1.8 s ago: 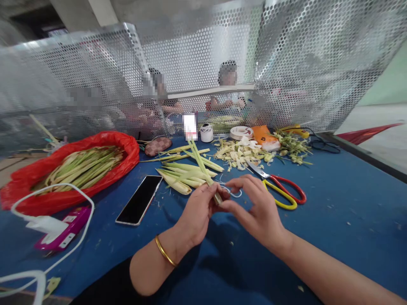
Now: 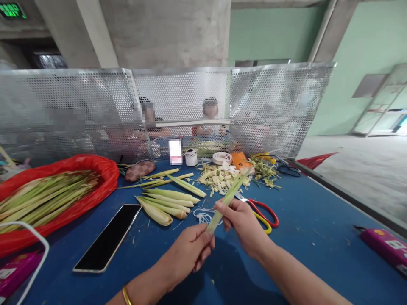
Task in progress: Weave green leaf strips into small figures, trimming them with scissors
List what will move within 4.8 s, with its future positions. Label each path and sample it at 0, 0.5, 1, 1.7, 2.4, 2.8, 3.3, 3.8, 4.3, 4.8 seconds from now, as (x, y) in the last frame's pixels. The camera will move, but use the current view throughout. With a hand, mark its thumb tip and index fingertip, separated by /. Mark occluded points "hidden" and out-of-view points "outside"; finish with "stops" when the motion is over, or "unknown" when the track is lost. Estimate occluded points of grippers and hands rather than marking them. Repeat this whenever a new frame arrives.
bunch of green leaf strips: (227, 201) (214, 235) (203, 250) (197, 245) (198, 237) (188, 231) (177, 233) (135, 240) (148, 250) (162, 260)
left hand: (217, 228)/(213, 248) (208, 249)/(208, 267) (228, 209)/(225, 214) (226, 211)/(224, 225) (196, 189)/(202, 192) (176, 188)/(178, 187) (175, 189)/(178, 189) (183, 209)/(184, 220) (196, 213)/(197, 221) (196, 205)/(194, 213)
right hand: (214, 200)/(217, 210) (233, 187)/(237, 197) (218, 202)/(221, 213) (219, 201)/(226, 215) (189, 253)/(183, 262) (191, 244)/(178, 266) (183, 274)/(184, 284) (211, 218)/(213, 220) (213, 212)/(217, 217) (222, 200)/(224, 199)

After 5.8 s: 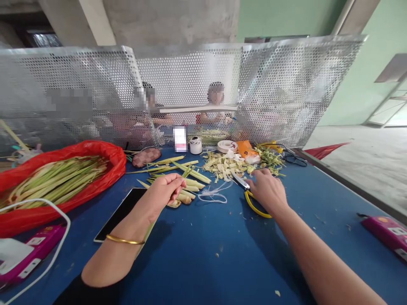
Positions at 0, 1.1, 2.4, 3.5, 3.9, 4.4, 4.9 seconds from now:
bunch of green leaf strips: (155, 220) (142, 241) (134, 248) (101, 274) (181, 184) (180, 186) (150, 186)
red and yellow handled scissors: (254, 197) (253, 195) (221, 247) (275, 214) (282, 216) stops
tangled white string: (213, 195) (205, 207) (205, 207) (271, 173) stops
short piece of white string: hidden hidden hidden (151, 233) (179, 215) (208, 197) (208, 197)
left hand: (185, 181)/(184, 188) (153, 232)/(153, 249) (145, 236)/(149, 252) (147, 206)/(146, 220) (207, 161)/(207, 175) (198, 168)/(197, 179) (171, 158)/(174, 168)
right hand: (247, 177)/(250, 178) (264, 203)/(259, 194) (209, 223)/(208, 246) (271, 210)/(273, 202) (243, 212)/(240, 206) (254, 164)/(249, 164) (245, 177)/(240, 181)

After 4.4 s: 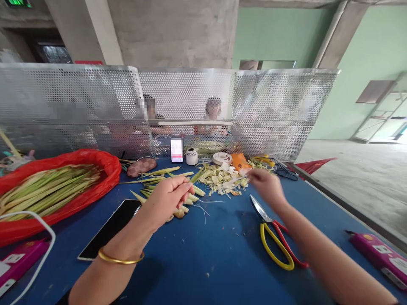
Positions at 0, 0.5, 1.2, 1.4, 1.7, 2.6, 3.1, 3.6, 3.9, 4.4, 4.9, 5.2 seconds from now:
bunch of green leaf strips: (175, 200) (145, 201) (160, 188) (171, 187) (176, 186) (158, 212) (192, 232) (201, 228) (200, 229) (212, 222) (196, 204) (198, 208)
short piece of white string: (205, 208) (205, 208) (205, 208) (205, 208) (203, 208) (223, 173) (222, 204) (237, 197) (238, 195) (233, 208) (216, 201) (218, 200)
left hand: (193, 183)/(192, 194) (167, 173)/(170, 183) (176, 172)/(177, 183) (187, 170)/(188, 182) (191, 172)/(190, 183) (195, 176)/(192, 186) (223, 195)/(219, 206) (226, 198)/(225, 206) (228, 203)/(226, 212) (227, 219)/(226, 233) (215, 197)/(216, 206) (219, 202)/(217, 207)
right hand: (248, 178)/(243, 178) (239, 192)/(233, 195) (200, 202)/(195, 202) (218, 193)/(215, 191) (203, 207)/(201, 207) (232, 174)/(231, 175) (214, 209)/(215, 216) (233, 196)/(237, 205) (239, 195)/(240, 202) (229, 204)/(236, 212) (223, 210)/(225, 221) (227, 204)/(228, 213)

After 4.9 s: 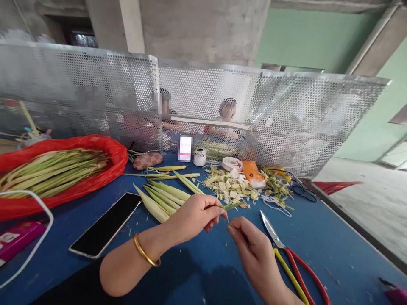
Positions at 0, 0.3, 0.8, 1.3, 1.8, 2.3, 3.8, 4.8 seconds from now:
bunch of green leaf strips: (200, 213) (202, 219) (211, 242) (200, 217) (198, 222) (205, 241) (198, 224) (200, 220)
short piece of white string: (227, 219) (229, 217) (237, 232) (227, 220) (229, 219) (237, 232) (226, 221) (229, 220)
left hand: (224, 210)/(223, 220) (227, 217)/(225, 222) (234, 249)/(236, 258) (224, 209)/(223, 216) (222, 212)/(226, 220) (233, 247)/(234, 257) (221, 216)/(226, 223) (224, 213)/(225, 214)
right hand: (231, 227)/(232, 239) (236, 220)/(235, 231) (236, 218)/(236, 228) (233, 229)/(229, 238) (235, 232)/(232, 243) (241, 217)/(243, 228) (232, 236)/(228, 247) (227, 225)/(230, 241)

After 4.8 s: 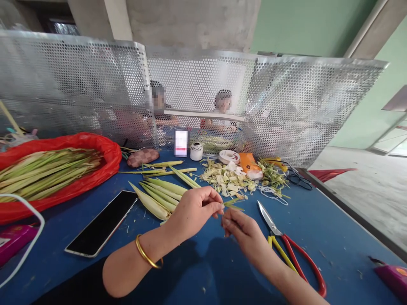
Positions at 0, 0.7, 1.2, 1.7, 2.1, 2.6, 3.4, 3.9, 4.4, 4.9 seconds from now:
bunch of green leaf strips: (197, 214) (195, 215) (196, 217) (206, 217) (195, 214) (205, 219) (202, 232) (185, 256) outside outside
short piece of white string: (224, 213) (221, 209) (220, 216) (230, 215) (223, 211) (231, 222) (230, 232) (218, 220) (218, 246) (218, 262)
left hand: (220, 206)/(221, 207) (217, 206)/(220, 209) (219, 212)/(222, 217) (228, 219)/(229, 220) (217, 204)/(220, 207) (229, 223)/(231, 223) (224, 238)/(229, 242) (218, 213)/(215, 212) (223, 245)/(221, 248) (214, 256)/(214, 237)
right hand: (224, 218)/(228, 232) (227, 228)/(219, 233) (229, 228)/(220, 235) (231, 206)/(233, 218) (228, 221)/(226, 232) (230, 217)/(236, 227) (232, 219)/(236, 231) (219, 221)/(224, 238) (223, 240)/(221, 253) (221, 239)/(220, 250)

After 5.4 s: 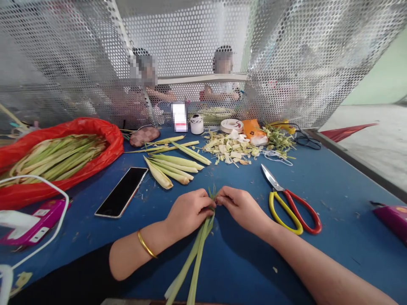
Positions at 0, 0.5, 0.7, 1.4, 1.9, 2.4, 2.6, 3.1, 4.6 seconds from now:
left hand: (212, 210)/(215, 211) (209, 196)/(207, 201) (209, 199)/(208, 203) (211, 193)/(210, 196) (208, 200)/(210, 201) (213, 192)/(207, 200) (215, 188)/(211, 197) (222, 194)/(219, 198) (222, 199)/(218, 200)

